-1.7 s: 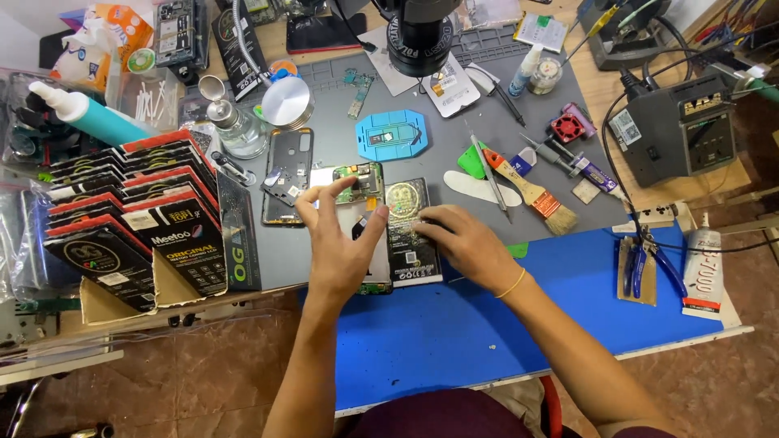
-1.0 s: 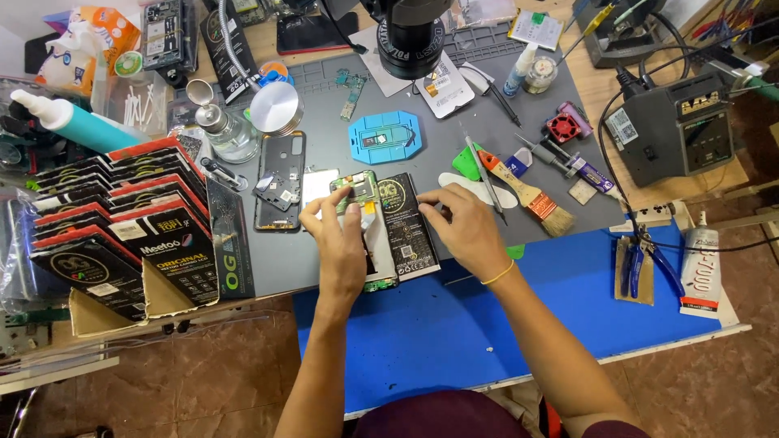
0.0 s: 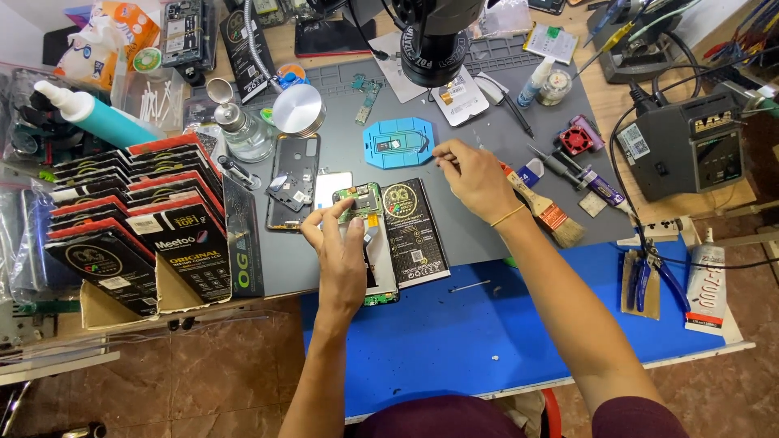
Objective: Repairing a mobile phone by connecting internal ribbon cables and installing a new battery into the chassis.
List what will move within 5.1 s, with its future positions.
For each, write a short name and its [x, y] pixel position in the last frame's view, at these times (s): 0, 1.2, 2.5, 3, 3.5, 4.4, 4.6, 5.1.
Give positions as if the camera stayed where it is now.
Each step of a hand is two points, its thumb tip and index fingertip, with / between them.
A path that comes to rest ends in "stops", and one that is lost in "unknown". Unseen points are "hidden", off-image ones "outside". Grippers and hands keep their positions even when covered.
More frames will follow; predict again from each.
opened phone chassis with green circuit boards: [369, 242] [409, 232] [424, 230] [413, 241] [414, 239] stops
flat black OG screen package: [414, 232] [430, 241] [426, 258] [427, 264] [435, 259] [439, 257] stops
left hand: [360, 221]/[356, 201] [388, 218]/[378, 195] [428, 273]/[418, 187] [421, 270]/[411, 210] [423, 268]/[411, 211] [425, 265]/[413, 215] [424, 266]/[413, 215] [435, 262]/[424, 209]
right hand: [442, 163]/[436, 159] [427, 223]/[419, 213] [452, 276]/[470, 195] [459, 268]/[451, 200] [459, 227]/[451, 217] [452, 233]/[450, 214] [451, 231]/[450, 211] [486, 212]/[482, 203]

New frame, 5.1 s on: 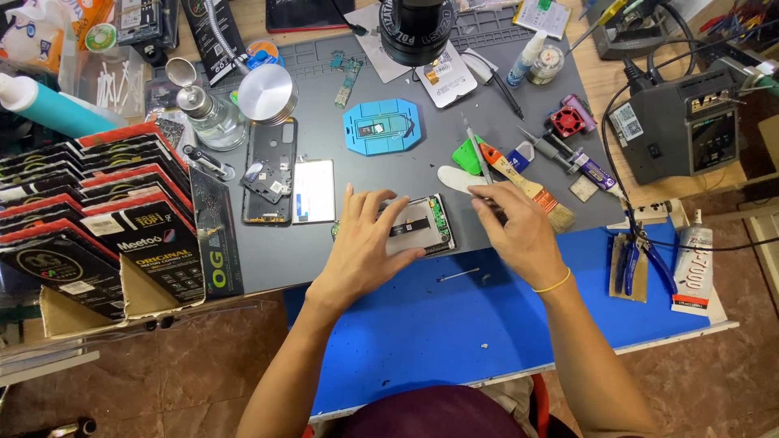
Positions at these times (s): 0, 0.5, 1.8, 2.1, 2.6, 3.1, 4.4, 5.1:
flat black OG screen package: [431, 248] [429, 249] [429, 241] [427, 233] [401, 254] [402, 254] [404, 254] [422, 237]
silver precision knife: [480, 158] [480, 158] [524, 206] [509, 248] [491, 256] stops
left hand: [421, 254]/[409, 199] [429, 251]/[434, 200] [429, 249]/[421, 192] [430, 241]/[410, 188] [427, 201]/[434, 192] [433, 202]/[428, 199] [432, 202]/[426, 182] [413, 223]/[427, 212]
right hand: [474, 202]/[469, 191] [558, 160]/[556, 150] [495, 212]/[501, 204] [470, 231]/[489, 237] [460, 237]/[478, 243] [459, 239]/[474, 243] stops

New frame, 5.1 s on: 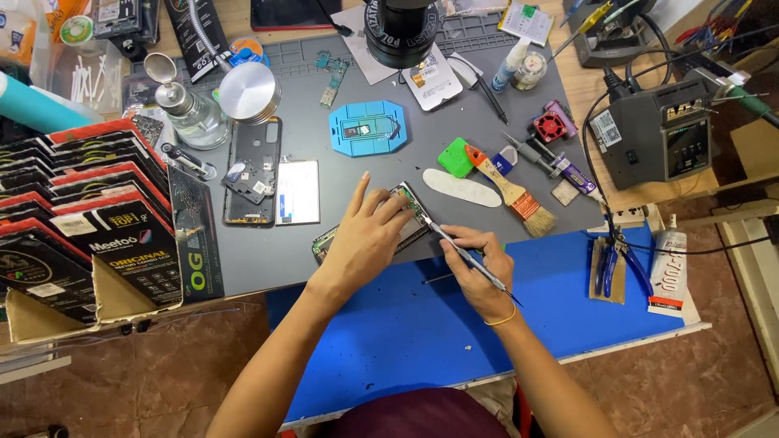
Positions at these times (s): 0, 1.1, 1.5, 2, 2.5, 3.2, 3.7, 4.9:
silver precision knife: [470, 258] [481, 257] [539, 234] [487, 139] [518, 155] stops
left hand: [398, 225]/[411, 214] [393, 228]/[417, 214] [409, 238]/[422, 221] [412, 238]/[421, 218] [405, 244]/[420, 229] [404, 252]/[416, 221] [403, 252]/[411, 208] [409, 239]/[408, 213]
right hand: [442, 239]/[456, 243] [446, 235]/[454, 235] [533, 210]/[508, 223] [505, 158]/[512, 140] [435, 223]/[428, 219] [434, 232]/[429, 229] [430, 237]/[425, 234] [439, 232]/[429, 222]

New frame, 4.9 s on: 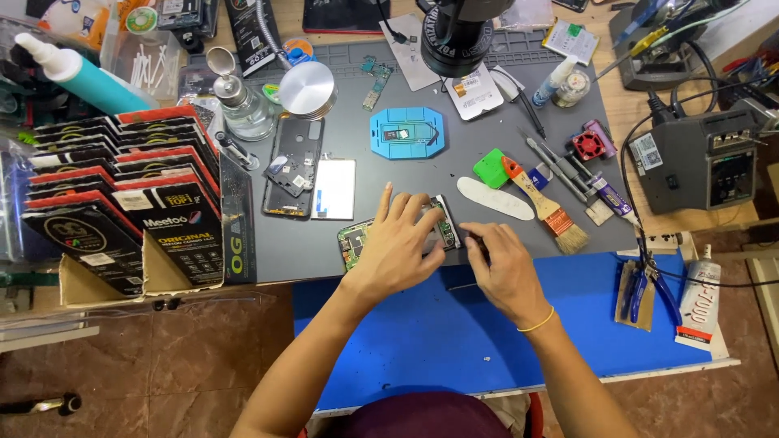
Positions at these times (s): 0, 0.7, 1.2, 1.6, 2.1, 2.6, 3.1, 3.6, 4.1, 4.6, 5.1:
left hand: [440, 243]/[442, 218] [308, 236]/[316, 217] [315, 224]/[371, 188] [261, 251]/[259, 231] [87, 277]/[58, 275] [78, 293]/[51, 282] [212, 288]/[197, 276] [401, 247]/[400, 220] [405, 241]/[407, 236] [405, 241]/[407, 235] [390, 243]/[393, 234]
right hand: [472, 239]/[463, 228] [405, 202]/[399, 201] [336, 289]/[311, 223] [405, 194]/[398, 161] [230, 292]/[242, 221] [224, 301]/[228, 224] [356, 248]/[347, 233] [439, 231]/[436, 226] [427, 237]/[426, 231] [425, 239]/[420, 231] [420, 244]/[418, 236]

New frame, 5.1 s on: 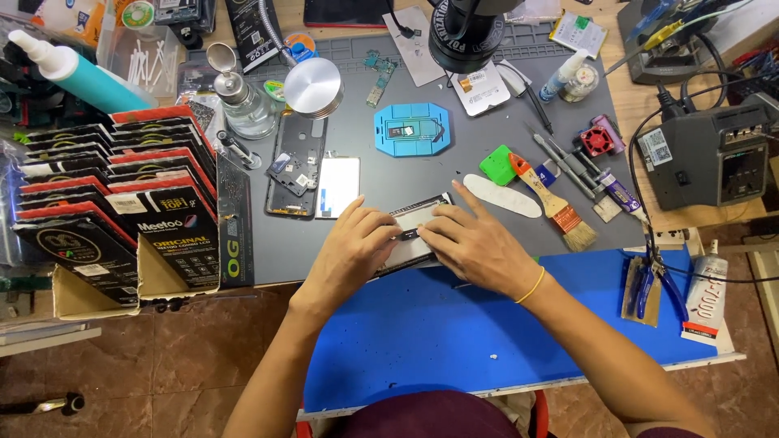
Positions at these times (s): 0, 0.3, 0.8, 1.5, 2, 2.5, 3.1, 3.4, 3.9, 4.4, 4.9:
opened phone chassis with green circuit boards: [408, 232] [403, 234] [401, 235] [399, 234] [399, 234] [398, 235] [393, 238] stops
left hand: [396, 243]/[400, 234] [388, 242]/[394, 236] [381, 240]/[388, 234] [368, 229]/[382, 230] [363, 224]/[374, 229] [366, 240]/[375, 234] [371, 248]/[369, 244] stops
right hand: [427, 244]/[425, 236] [423, 247]/[418, 239] [407, 260]/[398, 237] [402, 271]/[396, 234] [404, 272]/[395, 235] [404, 272]/[395, 234] [390, 262]/[394, 236] [391, 257]/[388, 233] [385, 265]/[382, 232] [385, 271]/[378, 232] [383, 276]/[377, 231]

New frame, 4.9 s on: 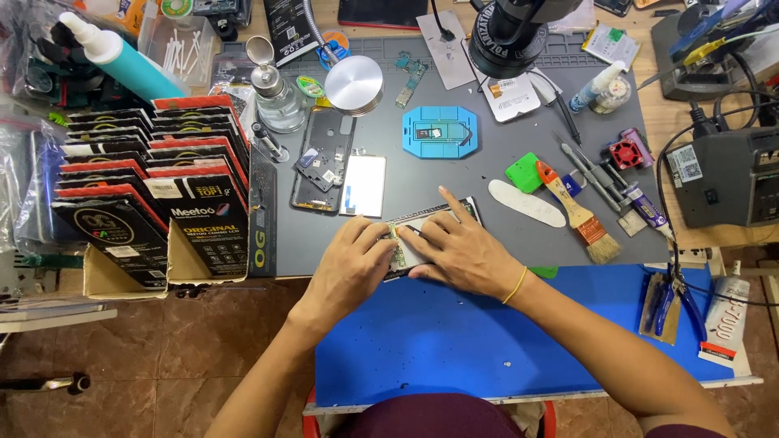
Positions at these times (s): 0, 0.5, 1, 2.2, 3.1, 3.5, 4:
white phone battery: [363, 186] [363, 186] [363, 186] [363, 186] [492, 170] [508, 190] [449, 203]
left hand: [389, 250]/[395, 245] [388, 249]/[392, 245] [404, 259]/[419, 225] [416, 262]/[406, 233] stops
right hand: [405, 275]/[401, 231] [402, 278]/[402, 228] [405, 287]/[414, 223] [408, 193]/[401, 176] [494, 141]/[448, 134] [550, 152]/[484, 156] [439, 232]/[435, 172]

